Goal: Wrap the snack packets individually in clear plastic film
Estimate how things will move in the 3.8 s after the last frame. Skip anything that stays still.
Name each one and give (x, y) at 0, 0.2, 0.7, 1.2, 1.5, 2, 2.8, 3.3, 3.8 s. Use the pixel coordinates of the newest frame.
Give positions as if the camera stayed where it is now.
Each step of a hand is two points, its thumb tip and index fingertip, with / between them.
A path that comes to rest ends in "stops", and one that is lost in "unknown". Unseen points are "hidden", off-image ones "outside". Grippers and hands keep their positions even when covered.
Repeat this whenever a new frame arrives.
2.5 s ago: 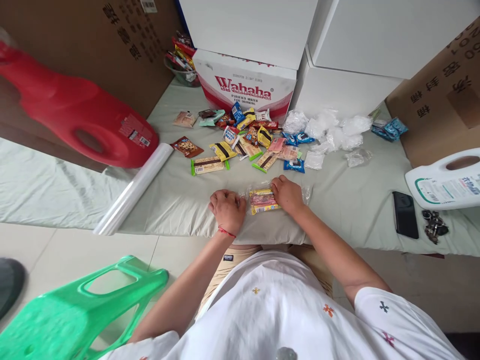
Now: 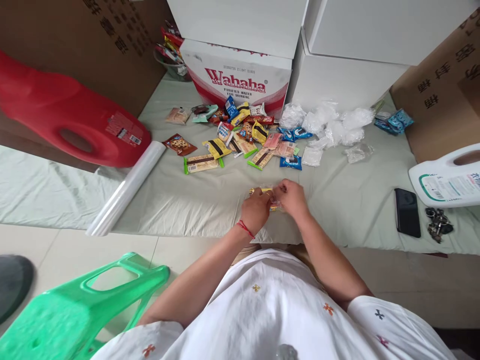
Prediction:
yellow and red snack bar bunch: (267, 198) (266, 197) (266, 197) (268, 196) (267, 195) (264, 195) (261, 199) (269, 204) (262, 207)
clear plastic film sheet: (269, 198) (267, 197) (266, 197) (270, 195) (269, 195) (263, 195) (261, 201) (269, 204) (262, 207)
left hand: (269, 199)/(272, 198) (266, 198)/(270, 198) (250, 194)/(248, 181) (264, 199)/(272, 190) (267, 201)/(272, 188) (263, 200)/(263, 179) (258, 200)/(263, 197) (242, 192)/(244, 178) (260, 190)/(258, 189)
right hand: (277, 187)/(278, 193) (270, 192)/(266, 193) (259, 209)/(258, 195) (265, 220)/(259, 204) (269, 232)/(263, 217) (264, 212)/(262, 189) (262, 195)/(254, 184) (263, 202)/(259, 198) (268, 212)/(261, 204)

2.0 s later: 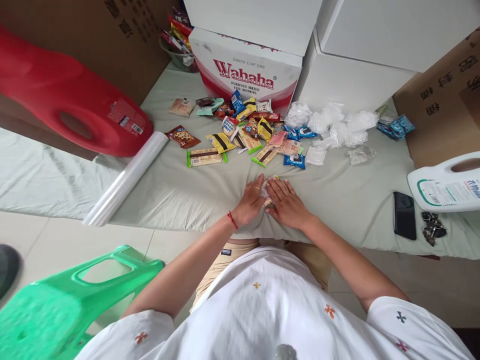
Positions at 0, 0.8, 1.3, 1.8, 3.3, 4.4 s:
yellow and red snack bar bunch: (269, 192) (266, 195) (278, 200) (270, 203) (386, 129) (397, 133)
clear plastic film sheet: (268, 192) (266, 197) (278, 200) (270, 203) (386, 129) (397, 133)
left hand: (265, 198)/(266, 176) (261, 197)/(266, 194) (249, 187)/(250, 174) (265, 187)/(263, 186) (234, 209)/(235, 205) (290, 209)/(283, 209)
right hand: (266, 209)/(264, 186) (264, 192)/(256, 181) (268, 199)/(263, 195) (272, 209)/(264, 201) (379, 130)/(371, 134) (308, 204)/(307, 210)

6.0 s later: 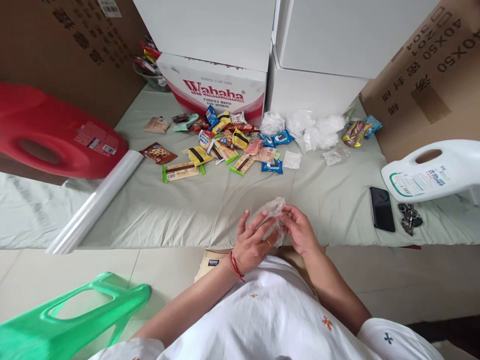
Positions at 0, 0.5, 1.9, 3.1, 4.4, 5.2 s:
clear plastic film sheet: (271, 217) (279, 216) (270, 211) (255, 209) (254, 209) (254, 204)
left hand: (275, 239)/(278, 236) (270, 235)/(285, 234) (231, 199)/(225, 206) (225, 207)/(226, 190) (233, 178)/(226, 183) (226, 196)/(229, 208)
right hand: (283, 212)/(281, 211) (276, 216)/(284, 209) (307, 208)/(307, 211) (288, 191)/(293, 195) (270, 234)/(269, 242) (252, 233)/(247, 234)

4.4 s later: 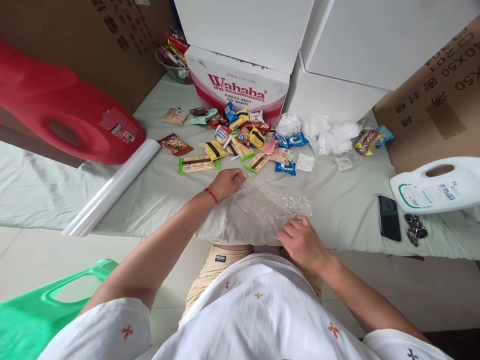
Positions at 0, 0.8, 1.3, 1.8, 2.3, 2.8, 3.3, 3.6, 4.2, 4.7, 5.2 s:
pink snack packet: (269, 146) (269, 146) (269, 146) (269, 146) (269, 146) (269, 146) (269, 146) (269, 146) (270, 149) (271, 191) (265, 197)
left hand: (248, 176)/(240, 180) (246, 193)/(245, 205) (243, 197)/(240, 209) (243, 203)/(236, 213) (240, 209)/(231, 218) (228, 211)/(228, 211) (256, 213)/(253, 198) (250, 205)/(246, 189) (248, 193)/(243, 178) stops
right hand: (283, 233)/(281, 241) (265, 231)/(259, 232) (294, 231)/(283, 227) (322, 221)/(311, 222) (293, 241)/(286, 244) (275, 238)/(265, 234) (283, 203)/(285, 185) (285, 200)/(286, 199) (274, 151)/(275, 153) (281, 190)/(279, 194) (271, 206)/(261, 201)

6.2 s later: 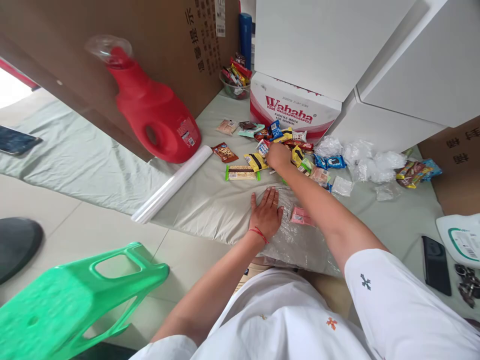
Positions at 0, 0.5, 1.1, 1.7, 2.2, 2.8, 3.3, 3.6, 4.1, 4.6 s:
clear plastic film sheet: (299, 231) (299, 231) (299, 231) (299, 231) (299, 231) (299, 227) (292, 232) (294, 235) (295, 234) (293, 223)
white snack packet with blue lettering: (263, 149) (308, 189) (304, 212) (303, 219) (301, 218) (301, 218) (299, 218) stops
left hand: (282, 207)/(279, 192) (281, 207)/(279, 191) (282, 207)/(278, 191) (281, 206)/(278, 190) (281, 206)/(277, 191) (274, 207)/(267, 187) (259, 209)/(265, 207) (284, 218)/(294, 216) (286, 228)/(303, 232) (289, 226)/(301, 231)
right hand: (267, 154)/(270, 151) (311, 189)/(312, 187) (306, 222)/(304, 205) (308, 222)/(300, 214) (304, 201)/(303, 187) (301, 201)/(300, 201) (305, 238)/(298, 245) (302, 242)/(295, 247) (309, 268)/(307, 254) (312, 210)/(307, 212)

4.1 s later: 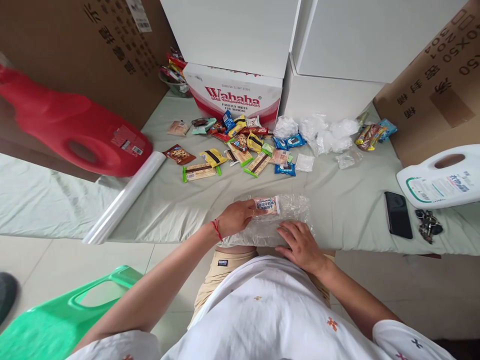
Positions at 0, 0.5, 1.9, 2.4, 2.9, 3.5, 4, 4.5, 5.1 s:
clear plastic film sheet: (270, 219) (265, 208) (262, 206) (266, 206) (271, 208) (273, 208) (277, 209) (276, 209) (261, 207)
left hand: (251, 214)/(270, 215) (253, 212)/(267, 214) (240, 199)/(239, 203) (252, 195)/(249, 200) (260, 204)/(263, 201) (267, 207)/(266, 200) (267, 208)/(267, 200) (267, 208)/(267, 199) (258, 209)/(256, 188)
right hand: (278, 246)/(276, 234) (275, 192)/(273, 195) (278, 193)/(272, 187) (259, 206)/(254, 202) (282, 194)/(282, 187) (270, 219)/(276, 191) (295, 204)/(299, 193) (287, 204)/(292, 209) (254, 216)/(251, 203)

